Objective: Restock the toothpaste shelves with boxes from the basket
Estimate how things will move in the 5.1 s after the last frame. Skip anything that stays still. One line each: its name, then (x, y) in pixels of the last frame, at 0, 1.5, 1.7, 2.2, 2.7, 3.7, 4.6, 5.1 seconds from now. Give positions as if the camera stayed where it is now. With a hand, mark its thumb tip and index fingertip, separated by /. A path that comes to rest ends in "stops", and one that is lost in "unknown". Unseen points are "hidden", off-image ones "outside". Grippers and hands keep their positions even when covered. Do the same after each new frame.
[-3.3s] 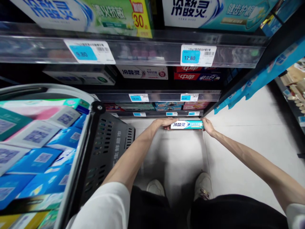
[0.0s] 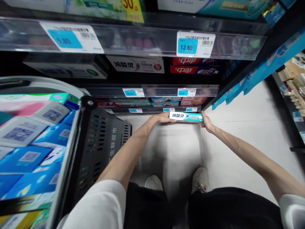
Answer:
left hand: (176, 123)/(173, 118) (174, 110)/(166, 120) (174, 110)/(166, 121) (174, 110)/(167, 121) (174, 110)/(166, 121) (174, 110)/(169, 122) (168, 123)/(170, 114) (166, 124)/(170, 117)

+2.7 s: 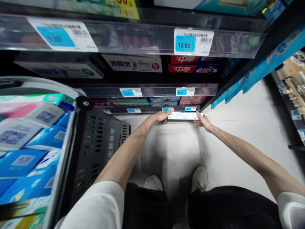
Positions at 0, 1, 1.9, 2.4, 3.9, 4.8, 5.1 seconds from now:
white and teal toothpaste box: (184, 116) (183, 116) (182, 118) (182, 118) (182, 124) (188, 101) outside
left hand: (173, 110)/(165, 121) (173, 110)/(168, 121) (167, 123)/(169, 114) (165, 123)/(169, 116) (170, 132)/(170, 124) (175, 126)/(177, 120) unknown
right hand: (196, 111)/(195, 117) (196, 112)/(194, 117) (189, 125)/(194, 115) (190, 125)/(193, 116) (192, 128)/(194, 124) (198, 110)/(196, 90) outside

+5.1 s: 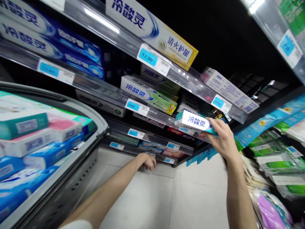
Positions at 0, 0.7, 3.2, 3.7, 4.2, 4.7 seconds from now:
white and teal toothpaste box: (196, 123) (193, 118) (196, 120) stops
white and teal toothpaste box: (187, 108) hidden (165, 164) (155, 175) (154, 182) (158, 183)
right hand: (203, 131)/(203, 119) (198, 123)/(198, 113) (181, 174)/(177, 162) (168, 189)/(168, 177) (163, 203)/(165, 187) (158, 202)/(160, 191)

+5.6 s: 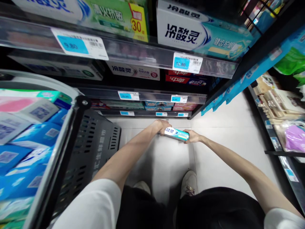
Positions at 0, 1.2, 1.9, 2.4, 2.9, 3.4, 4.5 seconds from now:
left hand: (161, 136)/(170, 131) (161, 135)/(169, 126) stops
right hand: (184, 144)/(182, 134) (187, 140)/(185, 132) (187, 137)/(186, 129) (187, 139)/(185, 130) stops

